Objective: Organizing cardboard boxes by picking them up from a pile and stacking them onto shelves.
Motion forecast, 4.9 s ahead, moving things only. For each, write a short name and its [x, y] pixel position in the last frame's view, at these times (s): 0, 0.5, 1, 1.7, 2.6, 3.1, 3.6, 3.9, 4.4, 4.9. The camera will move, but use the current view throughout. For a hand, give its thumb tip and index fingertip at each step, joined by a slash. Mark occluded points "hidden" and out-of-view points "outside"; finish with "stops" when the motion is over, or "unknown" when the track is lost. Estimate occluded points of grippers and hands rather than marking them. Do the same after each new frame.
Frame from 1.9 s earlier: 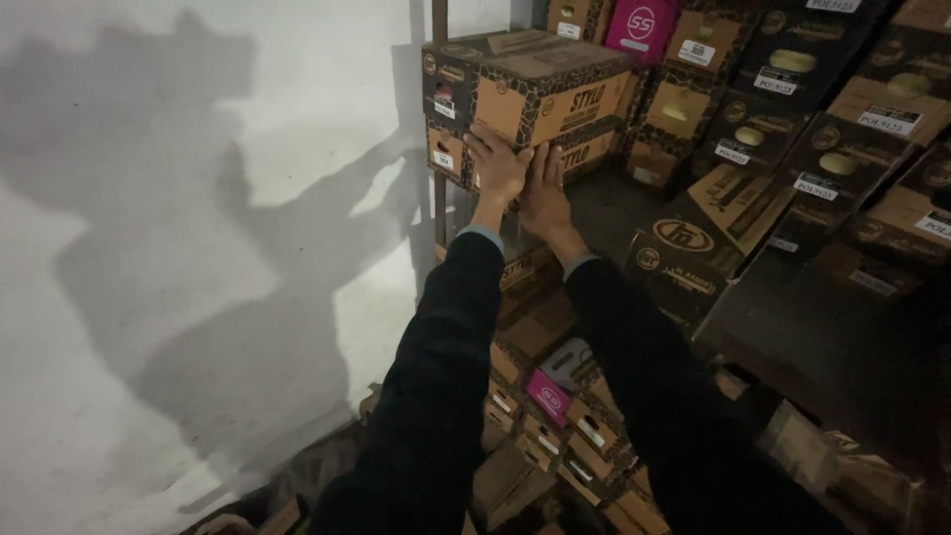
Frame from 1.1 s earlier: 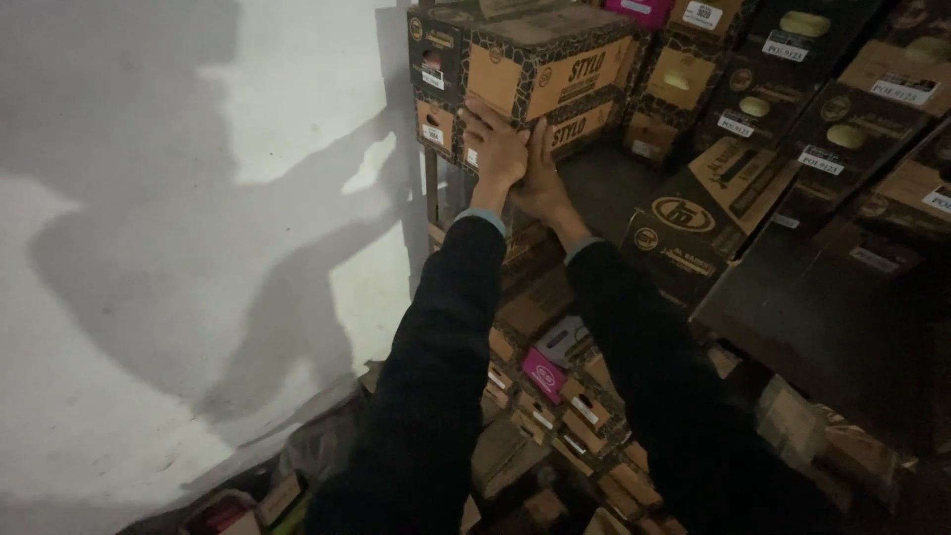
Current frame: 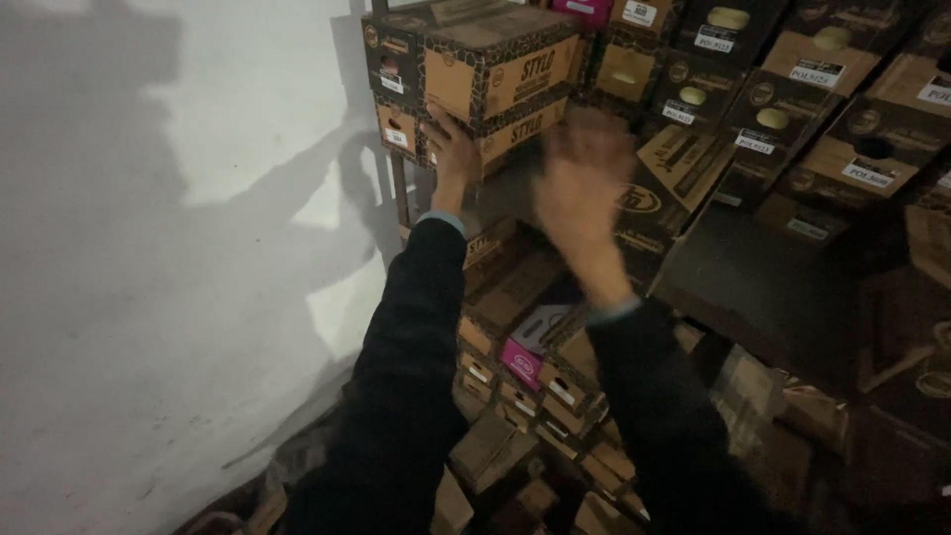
black and tan Al Bader cardboard box: [663, 193] [663, 193] [632, 177] [571, 148] [647, 184] [649, 177] [659, 174] [661, 173] [640, 187] [640, 187]
left hand: [483, 140]/[440, 110] [486, 143]/[433, 118] [481, 148]/[436, 121] [486, 138]/[437, 115] [488, 140]/[433, 115] [472, 155]/[433, 118] [574, 173]/[554, 177] [607, 182]/[606, 165] [688, 278]/[679, 236] [810, 490]/[833, 434]
right hand: [531, 174]/[550, 127] [573, 218]/[628, 201] [581, 210]/[591, 198] [519, 179]/[529, 155] [607, 227]/[571, 188] [592, 262]/[580, 184] [599, 235]/[608, 173] [607, 252]/[621, 192] [685, 301]/[707, 253] [823, 514]/[871, 468]

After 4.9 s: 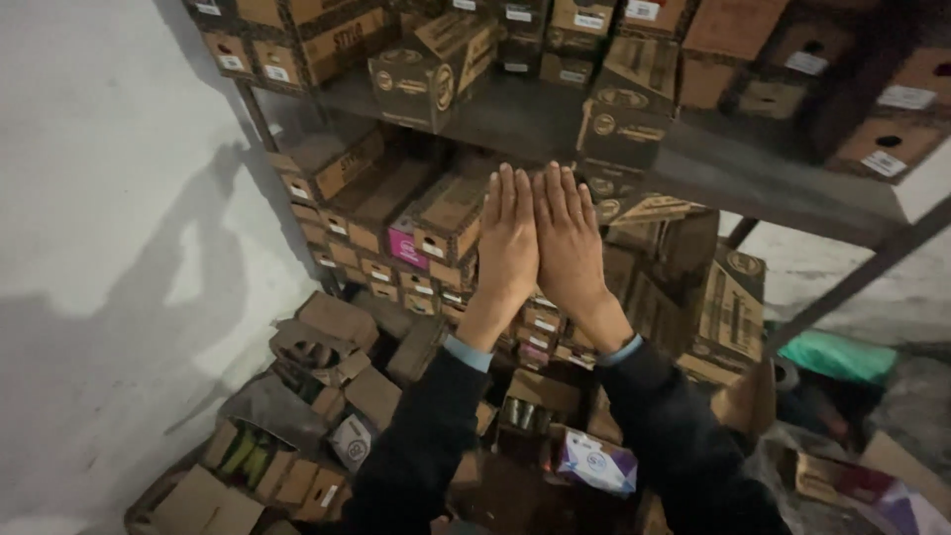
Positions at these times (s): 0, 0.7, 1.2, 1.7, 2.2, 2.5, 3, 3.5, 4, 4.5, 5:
left hand: [531, 220]/[525, 173] [644, 321]/[647, 265] [691, 388]/[690, 330] [779, 523]/[802, 466] outside outside outside outside outside outside outside
right hand: [530, 224]/[532, 177] [636, 332]/[659, 276] [631, 390]/[688, 339] [718, 502]/[800, 476] outside outside outside outside outside outside outside

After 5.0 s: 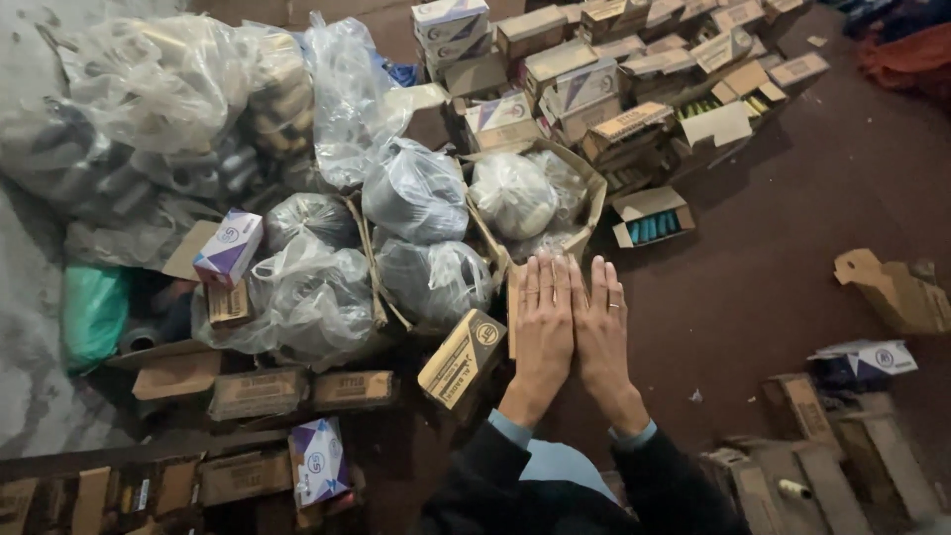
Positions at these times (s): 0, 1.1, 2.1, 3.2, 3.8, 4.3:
left hand: [557, 295]/[559, 259] [595, 319]/[599, 285] [579, 311]/[578, 285] [563, 356]/[552, 335] [562, 349]/[555, 321] [567, 358]/[562, 336]
right hand: [577, 304]/[571, 264] [605, 327]/[604, 291] [587, 314]/[586, 292] [559, 339]/[594, 312] [561, 330]/[594, 304] [562, 328]/[596, 306]

